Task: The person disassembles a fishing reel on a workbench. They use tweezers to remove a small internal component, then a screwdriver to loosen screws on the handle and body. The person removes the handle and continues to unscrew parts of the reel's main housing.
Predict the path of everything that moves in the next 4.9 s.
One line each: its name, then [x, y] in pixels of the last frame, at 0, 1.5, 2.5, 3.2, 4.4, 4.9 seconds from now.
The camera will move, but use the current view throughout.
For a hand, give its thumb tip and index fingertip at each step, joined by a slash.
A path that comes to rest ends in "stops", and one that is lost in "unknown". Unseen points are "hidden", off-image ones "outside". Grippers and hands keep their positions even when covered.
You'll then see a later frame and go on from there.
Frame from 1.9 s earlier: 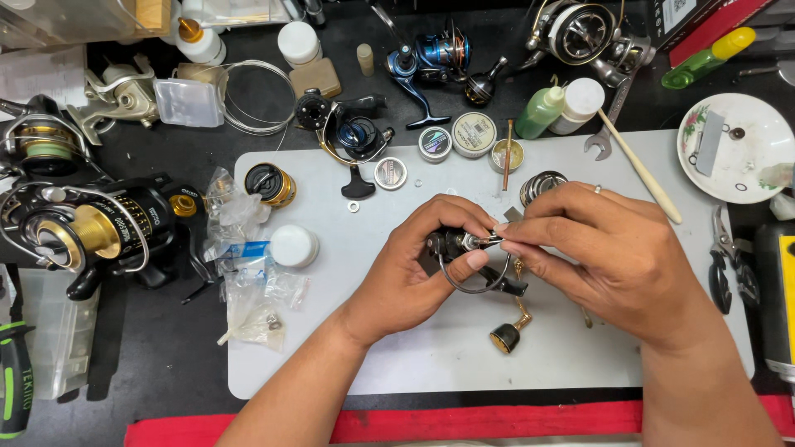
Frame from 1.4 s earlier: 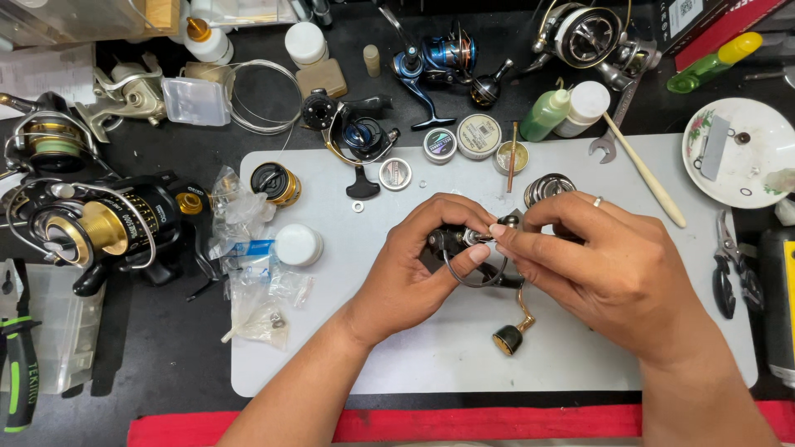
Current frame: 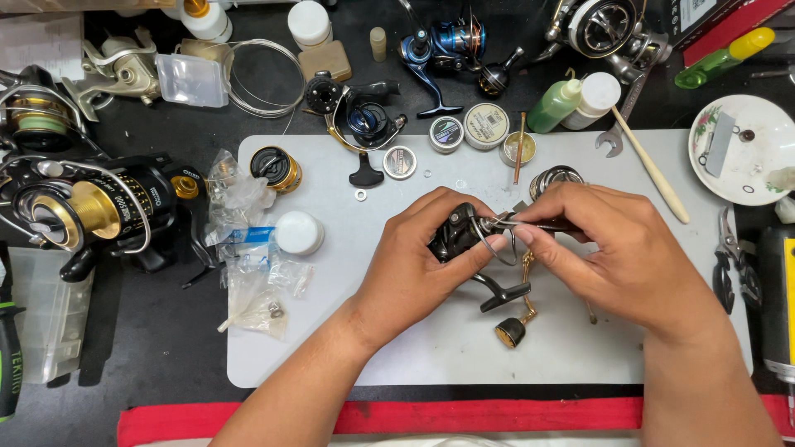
black spinning reel body: [462, 235] [450, 228] [447, 227] [447, 226] [458, 238] [464, 249]
left hand: [503, 241]/[493, 222] [483, 217]/[475, 205] [487, 222]/[471, 209] [486, 223]/[469, 212] [488, 249]/[477, 226] [484, 266]/[484, 245]
right hand: [523, 233]/[524, 220] [504, 227]/[508, 222] [506, 226]/[512, 226] [507, 228]/[512, 228] [503, 237]/[496, 206] [504, 249]/[501, 243]

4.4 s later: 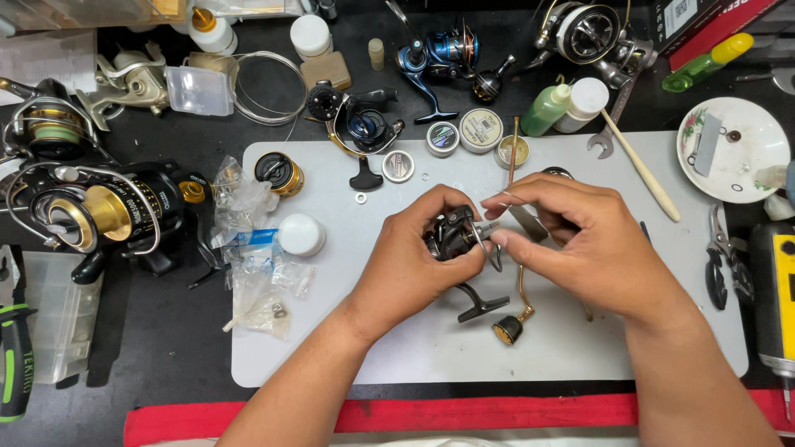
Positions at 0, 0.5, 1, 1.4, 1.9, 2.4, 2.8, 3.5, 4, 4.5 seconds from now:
black spinning reel body: [455, 236] [460, 247] [456, 244] [442, 234] [395, 221] [308, 207] [310, 203] [357, 213] [364, 210] [395, 214]
metal tweezers: [528, 216] [533, 223] [538, 213] [552, 196] [551, 199] [405, 282] [428, 263] [465, 233] [468, 228] [477, 222]
small silver bearing: hidden hidden hidden hidden [405, 205] [299, 188] [301, 186] [352, 196] [360, 194] [402, 192]
left hand: [484, 246]/[472, 223] [480, 262]/[480, 242] [481, 260]/[487, 240] [475, 245]/[473, 226] [403, 186]/[431, 200] [305, 172]/[338, 174] [308, 170]/[341, 173] [352, 179]/[389, 181] [359, 177]/[396, 180] [383, 188]/[425, 185]
right hand: [498, 234]/[491, 204] [499, 246]/[497, 241] [506, 234]/[496, 232] [515, 214]/[507, 206] [515, 204]/[506, 200] [401, 292]/[394, 280] [390, 285]/[392, 270] [466, 243]/[455, 234] [450, 237]/[458, 228] [463, 225]/[456, 220]

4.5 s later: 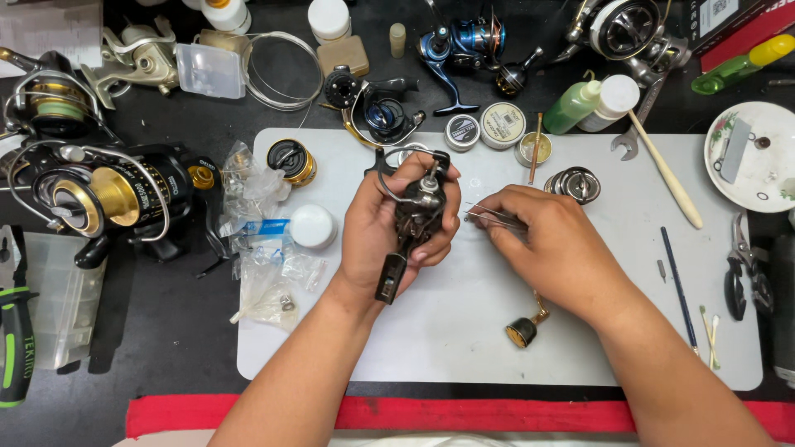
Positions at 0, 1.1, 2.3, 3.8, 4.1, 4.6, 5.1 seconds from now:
black spinning reel body: [420, 209] [471, 250] [423, 215] [418, 192] [430, 202] [454, 210] [484, 219]
metal tweezers: [499, 220] [534, 247] [510, 228] [502, 191] [497, 191] [578, 251] [626, 240]
gold reel handle with black knob: [538, 312] [538, 312] [538, 312] [485, 181] [479, 183] [509, 211] [509, 211]
dark gray rectangular strip: hidden hidden hidden hidden hidden [557, 226] [588, 237]
small silver bearing: [429, 186] [495, 249] [481, 223] [480, 222] [480, 222] [480, 222] hidden
left hand: [408, 182]/[452, 180] [464, 231]/[484, 223] [404, 193]/[433, 169] [389, 191]/[423, 140] [405, 200]/[442, 151] [434, 204]/[468, 163] [474, 242]/[498, 172]
right hand: [485, 222]/[477, 217] [493, 267]/[490, 235] [486, 238]/[481, 208] [494, 197]/[501, 194] [486, 193]/[489, 185] [565, 256]/[574, 225] [611, 254]/[618, 246]

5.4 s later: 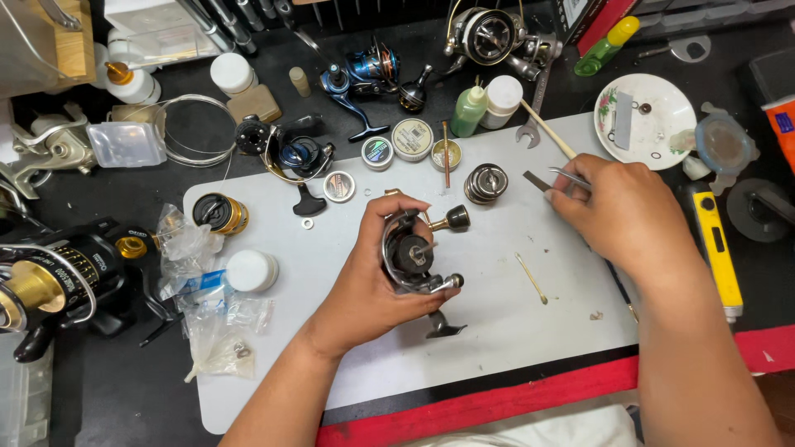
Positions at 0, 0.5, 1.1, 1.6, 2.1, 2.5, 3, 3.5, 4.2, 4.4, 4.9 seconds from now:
black spinning reel body: [414, 257] [414, 266] [410, 261] [421, 267] [379, 253] [371, 242] [373, 234] [366, 232] [364, 241] [371, 253] [400, 273]
metal tweezers: [573, 179] [551, 267] [581, 176] [516, 253] [500, 246] [516, 261] stops
green and black screwdriver: hidden hidden hidden hidden outside outside outside outside outside [464, 23] [546, 307]
dirty cotton swab: [532, 278] [520, 270] [540, 181] [546, 190] stops
left hand: [452, 288]/[422, 207] [448, 294]/[437, 214] [423, 302]/[433, 203] [458, 275]/[454, 231] [410, 245]/[398, 219] [397, 231]/[390, 205] [398, 224]/[387, 201] [390, 223]/[385, 198] [391, 230]/[381, 206] [401, 244]/[392, 215] [432, 261]/[434, 233]
right hand: [559, 199]/[570, 199] [539, 288]/[544, 289] [558, 199]/[571, 188] [515, 266]/[508, 232] [505, 256]/[504, 234] outside outside outside outside outside [547, 327]/[542, 291]

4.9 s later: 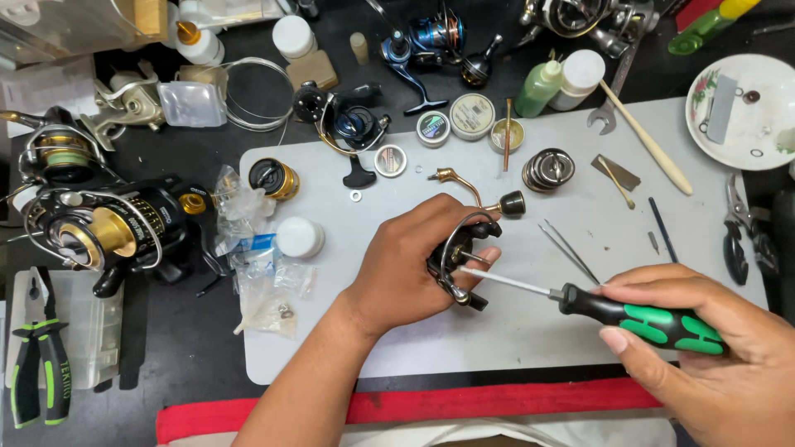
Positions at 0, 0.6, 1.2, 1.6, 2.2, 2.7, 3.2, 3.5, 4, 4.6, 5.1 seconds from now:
black spinning reel body: [455, 258] [445, 283] [434, 282] [439, 282] [444, 282] [442, 282] [446, 273] [442, 280] [443, 275] stops
green and black screwdriver: [609, 312] [568, 333] [556, 332] [548, 331] [541, 335] [540, 338] [558, 334] [557, 323] [555, 316] [531, 307] [550, 296]
left hand: [491, 250]/[495, 221] [488, 288]/[481, 251] [471, 298]/[470, 271] [478, 309]/[475, 269] [481, 309]/[477, 269] [481, 315]/[472, 268] [443, 262]/[449, 249] [444, 230]/[452, 259] [443, 227]/[448, 252] [444, 226]/[448, 246] [446, 222]/[449, 243]
right hand: [609, 333]/[608, 294] [563, 357]/[549, 315] [550, 351]/[539, 317] [544, 353]/[534, 315] [540, 349]/[528, 330] [539, 351]/[526, 333] [556, 346]/[542, 329] [552, 331]/[542, 322] [551, 319]/[545, 317] [541, 328]/[542, 287] [535, 298]/[570, 321]

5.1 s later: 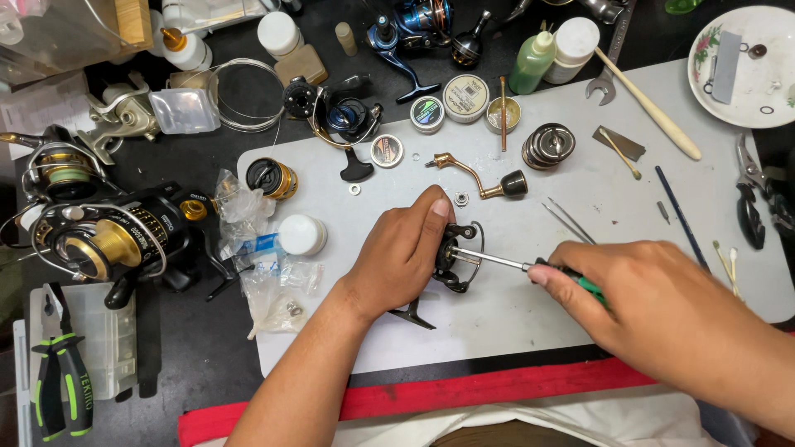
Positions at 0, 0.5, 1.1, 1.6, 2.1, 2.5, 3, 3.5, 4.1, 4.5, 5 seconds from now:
black spinning reel body: [446, 255] [449, 255] [447, 255] [448, 255] [447, 255] [450, 280] [460, 280] [456, 260] [511, 278] [492, 279] [483, 276]
green and black screwdriver: [554, 273] [558, 288] [545, 271] [548, 271] [576, 282] [582, 276] [587, 276] [622, 249] [638, 243] [607, 209] [607, 209]
left hand: [441, 205]/[448, 227] [447, 209]/[444, 230] [446, 207]/[439, 229] [447, 205]/[438, 229] [446, 204]/[452, 226] [472, 240]/[472, 236] [471, 226]/[468, 229] [453, 207]/[457, 227] [510, 292]/[513, 256] [489, 301]/[483, 260] [486, 302]/[484, 260]
right hand: [538, 275]/[577, 296] [537, 255]/[550, 324] [541, 282]/[571, 274] [557, 277]/[563, 262] [554, 301]/[578, 275] [556, 287]/[576, 263] [558, 286]/[576, 264] [603, 256]/[612, 216] [617, 250]/[640, 207] [514, 300]/[520, 270] [500, 290]/[512, 271]

